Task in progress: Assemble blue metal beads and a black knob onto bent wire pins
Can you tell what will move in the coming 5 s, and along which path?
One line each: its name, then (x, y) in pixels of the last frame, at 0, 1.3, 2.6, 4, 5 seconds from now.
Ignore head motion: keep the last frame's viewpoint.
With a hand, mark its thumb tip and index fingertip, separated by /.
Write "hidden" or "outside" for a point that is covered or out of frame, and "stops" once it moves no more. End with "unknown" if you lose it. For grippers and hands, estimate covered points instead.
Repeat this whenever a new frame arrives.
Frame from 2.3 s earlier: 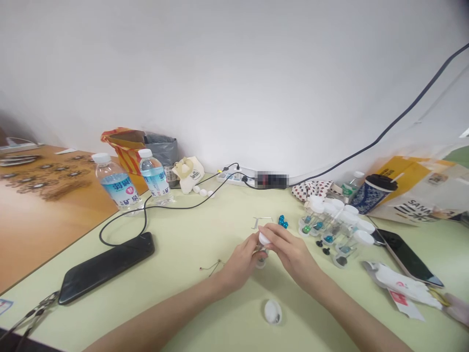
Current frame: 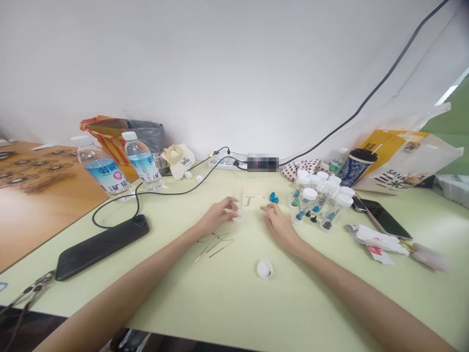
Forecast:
bent wire pin with red tip: hidden (231, 225) (241, 226) (267, 226) (270, 225)
blue metal bead: (276, 200) (276, 200) (266, 236) stops
left hand: (237, 211)/(238, 204) (232, 218)/(229, 222) (241, 218)/(240, 219) (268, 219)/(266, 221) (266, 225)/(272, 216)
right hand: (267, 217)/(261, 210) (281, 227)/(278, 230) (267, 238)/(266, 235) (284, 233)/(288, 244) (290, 231)/(278, 228)

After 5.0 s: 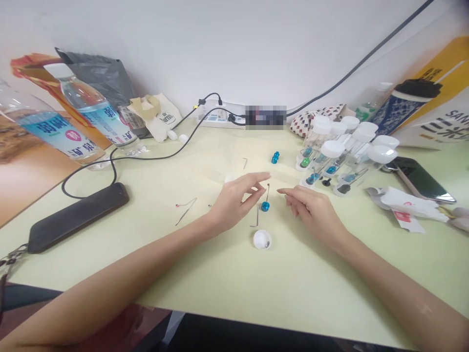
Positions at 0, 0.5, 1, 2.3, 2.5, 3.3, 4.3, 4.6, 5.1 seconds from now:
small silver hex key: hidden hidden (272, 221) (268, 239) (268, 239) (268, 240) (268, 242) (268, 242) (267, 237)
left hand: (262, 191)/(271, 180) (271, 263)/(266, 235) (265, 240)/(261, 229) (263, 243)/(259, 238) (263, 244)/(259, 238) (265, 243)/(260, 238) (265, 246)/(261, 237) (265, 245)/(261, 237) (266, 243)/(257, 234)
right hand: (294, 198)/(278, 195) (288, 218)/(283, 218) (284, 222)/(279, 224) (277, 239)/(274, 241) (276, 240)/(274, 243) (277, 239)/(276, 245) (278, 241)/(275, 245) (278, 241)/(276, 245) (278, 236)/(272, 239)

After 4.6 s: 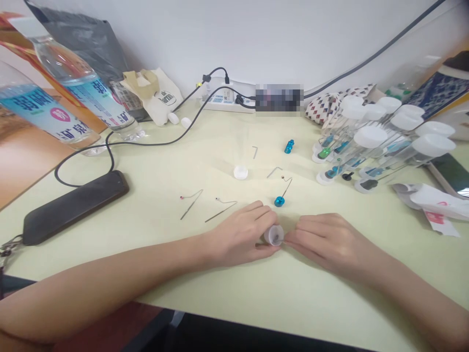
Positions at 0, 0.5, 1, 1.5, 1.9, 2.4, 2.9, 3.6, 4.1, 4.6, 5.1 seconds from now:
bent wire pin with red tip: (288, 185) (288, 185) (288, 185) (288, 185) (287, 186) (280, 172) (281, 175) (290, 179) (288, 193) (291, 212) (282, 182)
blue metal bead: (279, 201) (279, 201) (279, 201) (279, 201) (279, 202) (279, 198) (278, 200) (278, 202) (276, 206) (274, 210) (268, 195)
small silver hex key: (284, 241) (282, 235) (292, 218) (307, 208) (297, 205) (294, 202) (291, 204) (290, 205) (288, 210) (287, 213) (284, 201)
left hand: (280, 245)/(275, 235) (281, 243)/(271, 232) (286, 261)/(278, 233) (277, 207)/(278, 195) (280, 206)/(283, 201) (282, 204)/(281, 199) (282, 210)/(278, 204) (282, 211)/(281, 205) (284, 214)/(278, 211) (283, 217)/(283, 217) (277, 200)/(275, 202)
right hand: (296, 240)/(292, 244) (296, 235)/(287, 238) (299, 221)/(296, 228) (308, 211)/(306, 215) (305, 213)/(302, 216) (306, 208)/(302, 212) (303, 211)/(296, 214) (305, 211)/(297, 215) (301, 215)/(292, 220) (292, 219)/(293, 229) (302, 214)/(294, 206)

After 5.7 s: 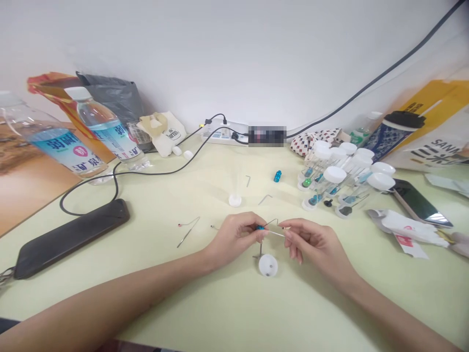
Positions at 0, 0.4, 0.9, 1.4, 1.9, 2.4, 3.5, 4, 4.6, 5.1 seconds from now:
bent wire pin with red tip: (273, 221) (267, 208) (268, 209) (269, 212) (272, 221) (266, 209) (268, 213) (267, 216) (261, 204) (259, 209)
right hand: (287, 233)/(279, 232) (294, 236)/(282, 232) (298, 236)/(286, 236) (295, 241)/(284, 241) (280, 237)/(277, 243) (286, 242)/(276, 237) (299, 240)/(284, 237) (291, 238)/(279, 240) (287, 238)/(276, 232) (291, 243)/(276, 238)

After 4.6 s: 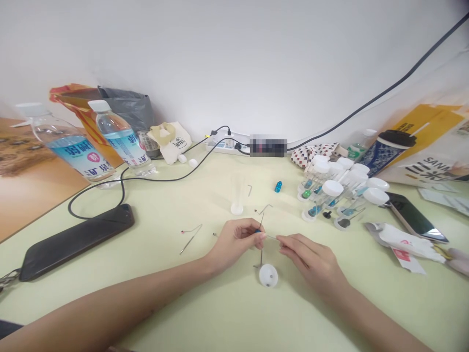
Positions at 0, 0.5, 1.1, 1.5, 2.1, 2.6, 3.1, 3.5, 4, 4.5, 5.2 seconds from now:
bent wire pin with red tip: (263, 214) (262, 219) (260, 220) (262, 223) (256, 216) (263, 224) (259, 218) (259, 218) (257, 216) (259, 217) (262, 222)
left hand: (268, 234)/(266, 239) (271, 242)/(270, 241) (270, 241)/(270, 242) (272, 243)/(271, 245) (270, 238)/(267, 239) (273, 247)/(272, 247) (272, 241)/(270, 243) (271, 239)/(270, 241) (271, 237)/(268, 239) (271, 240)/(270, 241) (273, 243)/(272, 244)
right hand: (288, 248)/(277, 242) (292, 253)/(278, 248) (293, 250)/(282, 245) (290, 252)/(278, 252) (291, 256)/(282, 243) (289, 248)/(279, 247) (297, 250)/(283, 248) (287, 249)/(279, 243) stops

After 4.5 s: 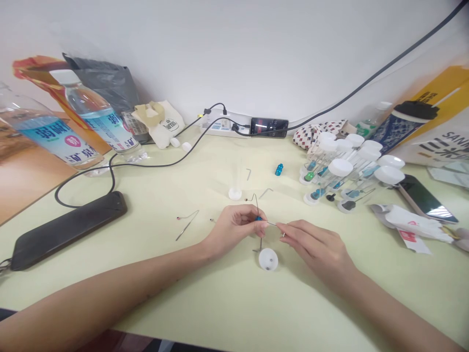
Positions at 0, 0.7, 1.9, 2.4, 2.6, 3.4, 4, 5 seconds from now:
blue metal bead: (259, 219) (260, 222) (258, 217) (260, 220) (261, 222) (266, 228) (264, 219) (260, 215)
small silver hex key: (274, 225) (275, 228) (275, 224) (275, 225) (276, 227) (280, 225) (277, 218) (290, 220)
left hand: (270, 225)/(269, 226) (272, 227)/(271, 229) (269, 222)/(268, 224) (270, 227)/(268, 225) (272, 230)/(268, 227) (276, 243)/(266, 232) (273, 226)/(269, 221) (270, 223)/(266, 219)
right hand: (289, 238)/(277, 229) (291, 234)/(276, 229) (287, 236)/(278, 228) (292, 237)/(279, 232) (295, 237)/(282, 234) (294, 228)/(291, 237) (296, 226)/(284, 221) (306, 208)/(310, 217)

